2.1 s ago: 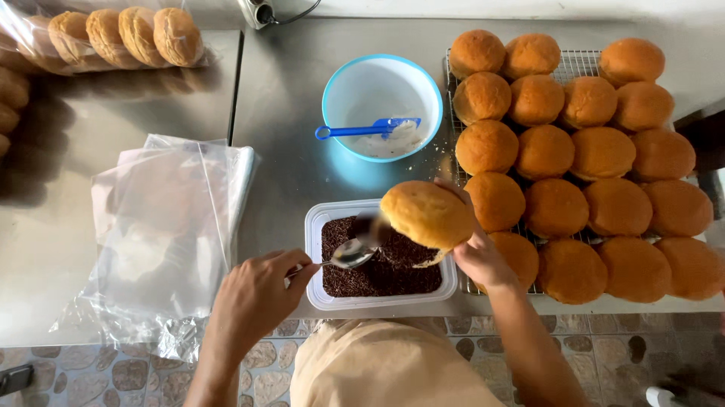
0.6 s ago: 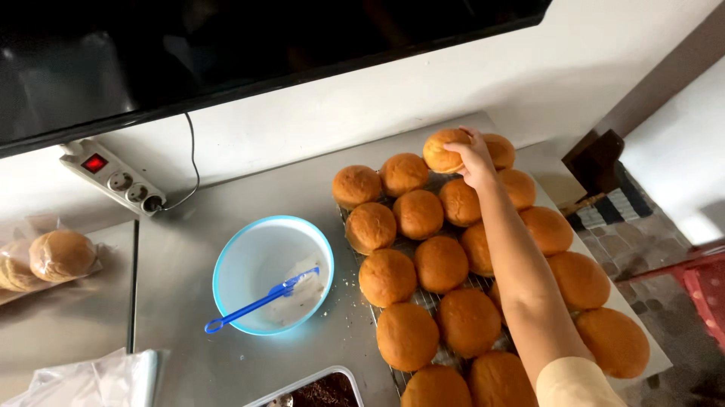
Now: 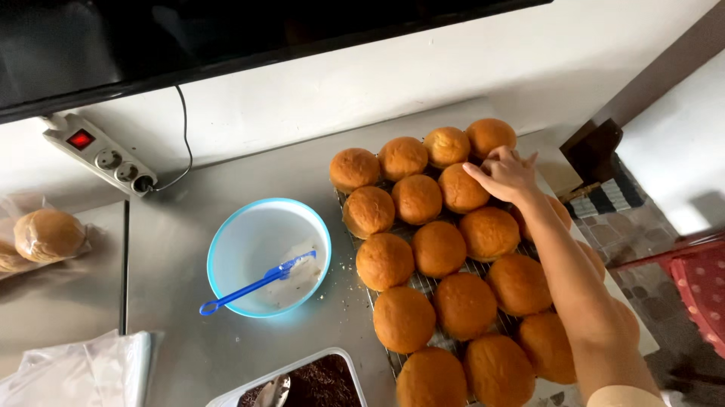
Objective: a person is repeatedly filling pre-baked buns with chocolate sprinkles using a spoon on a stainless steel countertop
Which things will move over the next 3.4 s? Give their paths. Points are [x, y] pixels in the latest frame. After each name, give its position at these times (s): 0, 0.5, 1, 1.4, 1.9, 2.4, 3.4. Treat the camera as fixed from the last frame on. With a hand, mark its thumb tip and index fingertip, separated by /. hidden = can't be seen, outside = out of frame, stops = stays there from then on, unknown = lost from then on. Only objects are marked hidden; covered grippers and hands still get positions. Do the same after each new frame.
metal spoon: hidden [272, 401] [284, 405] outside outside outside outside
round golden-brown bun: [463, 188] [469, 209] [392, 344] [379, 364] [311, 401] [341, 381] [305, 398]
right hand: [465, 163]/[483, 177] [510, 218]/[478, 187] [437, 371]/[390, 330] [428, 366]/[374, 338] [341, 406]/[310, 376] [377, 385]/[343, 352] [344, 395]/[305, 363]

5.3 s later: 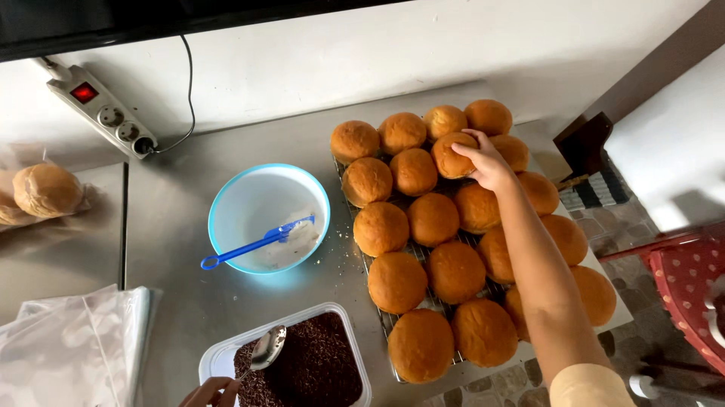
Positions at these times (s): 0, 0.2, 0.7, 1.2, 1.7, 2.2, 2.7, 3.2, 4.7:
metal spoon: [261, 356] [261, 355] [261, 356] [273, 358] [292, 382] [273, 392] [251, 359] [280, 393] [228, 398]
oval golden-brown bun: [477, 207] [477, 207] [483, 204] [493, 218] [408, 292] [370, 320] [330, 342] [368, 314] [318, 361]
left hand: [239, 382]/[237, 388] [239, 380]/[237, 386] [238, 379]/[241, 385] [247, 384]/[243, 381] [282, 392]/[279, 400] outside [220, 404]/[225, 389] outside outside
right hand: [453, 144]/[460, 131] [468, 148]/[478, 143] [482, 213]/[506, 194] [521, 251]/[498, 205] [450, 307]/[398, 277] [398, 329]/[379, 297] [364, 338]/[337, 316] [391, 326]/[381, 281] [350, 384]/[339, 292]

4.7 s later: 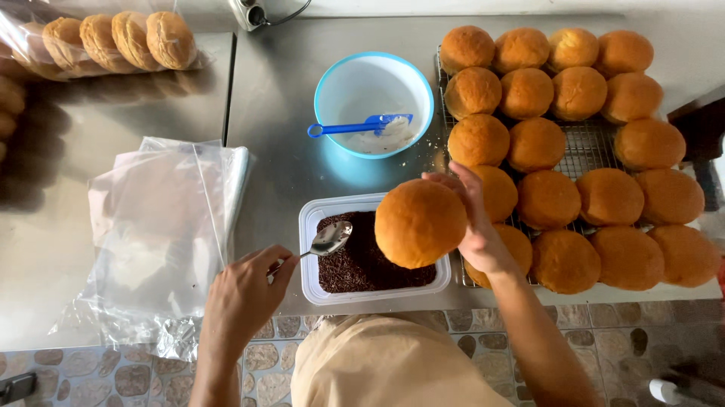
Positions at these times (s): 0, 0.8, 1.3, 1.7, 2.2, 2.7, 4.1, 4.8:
metal spoon: [321, 244] [324, 241] [325, 238] [325, 236] [332, 235] [364, 242] [379, 266] [364, 222]
oval golden-brown bun: [420, 223] [610, 130] [593, 138] stops
round golden-brown bun: [609, 196] [609, 196] [609, 196] [612, 192] [640, 166] [532, 197] [441, 215] [402, 210]
left hand: [295, 261]/[289, 265] [300, 255]/[295, 259] [302, 253]/[298, 257] [302, 249]/[298, 254] [310, 252]/[305, 255] [338, 256]/[341, 260] [357, 272]/[351, 279] [332, 253]/[334, 248]
right hand: [458, 240]/[450, 168] [614, 120]/[640, 97] [634, 139]/[642, 150] [612, 197]/[640, 186] [680, 201]/[651, 152] [583, 227]/[522, 181] [488, 222]/[454, 191] [447, 209]/[410, 186]

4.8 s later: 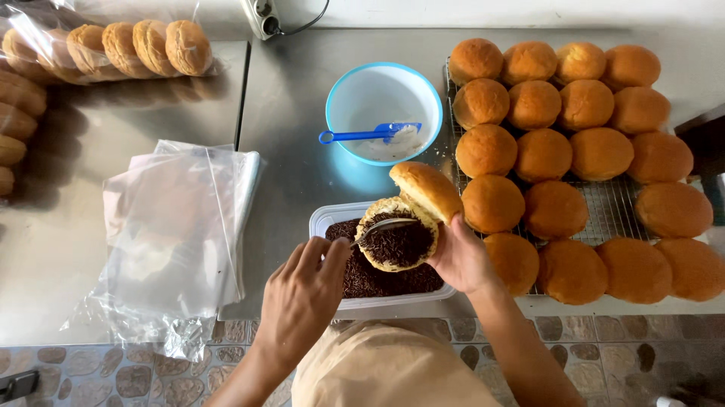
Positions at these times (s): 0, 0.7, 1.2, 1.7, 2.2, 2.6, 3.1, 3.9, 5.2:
metal spoon: [373, 230] [339, 252] [328, 247] [338, 237] [334, 229] [331, 231] [332, 226] [341, 225] [373, 238]
round golden-brown bun: [409, 218] [426, 221] [419, 229] [563, 194] [650, 196] [617, 201] stops
large golden-brown bun: [633, 270] [633, 270] [633, 270] [633, 270] [633, 270] [633, 270] [633, 270] [635, 211] [415, 229]
left hand: [341, 258]/[343, 254] [314, 264]/[308, 265] [302, 261]/[300, 264] [313, 253]/[310, 254] [308, 242]/[304, 245] [306, 243]/[303, 248] [305, 240]/[304, 243] [316, 243]/[313, 241] [346, 254]/[335, 258]
right hand: [454, 218]/[418, 194] [453, 257]/[445, 186] [438, 244]/[465, 166] [627, 172]/[587, 160] [660, 197]/[680, 172] [625, 196]/[633, 175] [704, 266]/[690, 290] [651, 258]/[641, 202] [455, 238]/[440, 202]

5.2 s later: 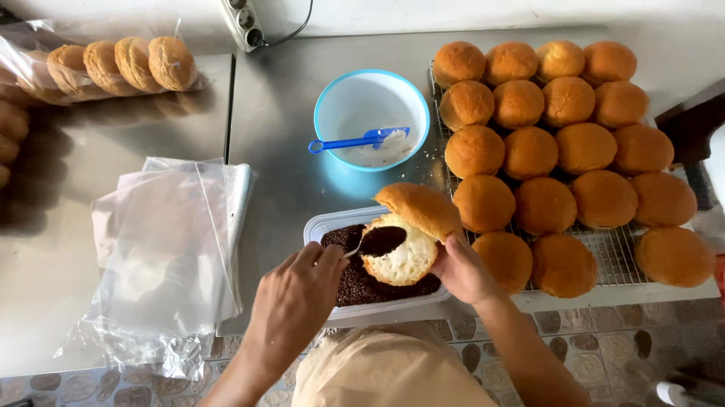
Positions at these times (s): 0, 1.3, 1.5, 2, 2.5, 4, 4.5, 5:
metal spoon: [368, 245] [365, 241] [366, 240] [331, 256] [336, 248] [347, 243] [351, 245] [365, 276]
large golden-brown bun: [409, 234] [411, 217] [403, 222] [418, 224] [425, 222] [619, 256] stops
large golden-brown bun: [563, 266] [563, 266] [563, 266] [563, 266] [563, 266] [603, 247] [492, 229] [470, 229]
left hand: [342, 263]/[332, 268] [339, 266]/[336, 265] [340, 262]/[342, 265] [306, 274]/[303, 272] [312, 267]/[309, 265] [326, 261]/[326, 261] [327, 261]/[329, 256] [358, 278]/[350, 281]
right hand: [449, 241]/[432, 205] [458, 212]/[419, 192] [456, 217]/[412, 195] [448, 253]/[437, 192] [455, 208]/[456, 169] [632, 278]/[628, 240] [547, 248]/[497, 211] [529, 240]/[484, 203]

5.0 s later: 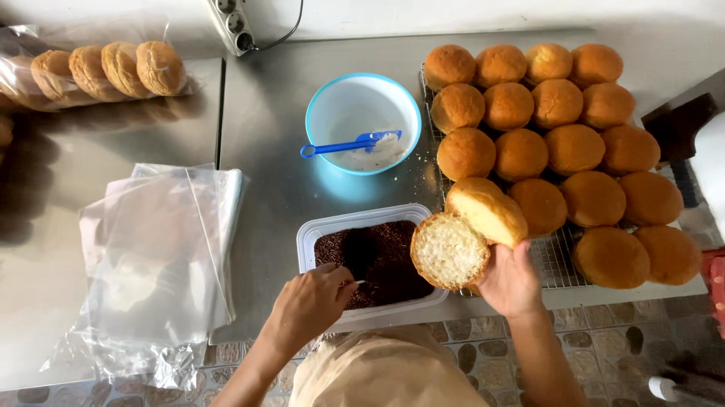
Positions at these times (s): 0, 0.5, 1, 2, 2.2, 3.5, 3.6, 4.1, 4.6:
metal spoon: [362, 282] [360, 236] [384, 278] [366, 240] [346, 252] stops
large golden-brown bun: [467, 233] [395, 234] [449, 223] [397, 226] [414, 221] [559, 257] [557, 261] [563, 262] [563, 262]
left hand: [355, 283]/[347, 287] [321, 266]/[325, 259] [363, 283]/[359, 288] [335, 259]/[336, 258] [319, 268]/[316, 268] stops
right hand: [525, 243]/[479, 206] [434, 232]/[408, 206] [494, 220]/[467, 192] [448, 225]/[409, 195] [448, 233]/[434, 194] [574, 272]/[592, 271] [549, 283]/[568, 273] [570, 195]/[578, 193] [528, 217]/[553, 182]

